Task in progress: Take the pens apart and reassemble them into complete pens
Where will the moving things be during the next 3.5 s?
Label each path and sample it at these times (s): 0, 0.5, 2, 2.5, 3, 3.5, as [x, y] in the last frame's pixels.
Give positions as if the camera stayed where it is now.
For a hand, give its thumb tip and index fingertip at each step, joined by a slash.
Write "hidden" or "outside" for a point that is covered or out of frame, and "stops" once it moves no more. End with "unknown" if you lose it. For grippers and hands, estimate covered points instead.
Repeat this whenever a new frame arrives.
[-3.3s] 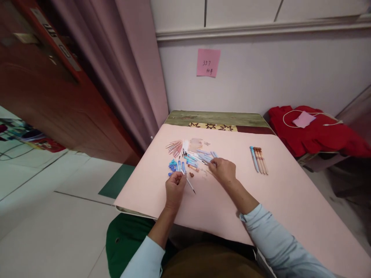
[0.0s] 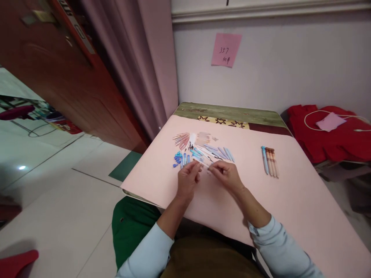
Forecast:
white pen refill with black tip: [198, 161] [190, 166] hidden hidden hidden hidden
peach pen barrel: [208, 166] [200, 168] [184, 164] [180, 167] [177, 168] [174, 165]
left hand: [199, 165]/[199, 164] [192, 162]/[192, 167] [188, 164]/[189, 162] [182, 168]/[181, 164] [182, 170]/[181, 166] [175, 168]/[173, 167]
right hand: [211, 167]/[211, 171] [221, 160]/[220, 162] [227, 161]/[226, 162] [209, 163]/[207, 164] [205, 164]/[205, 164] [197, 170]/[199, 169]

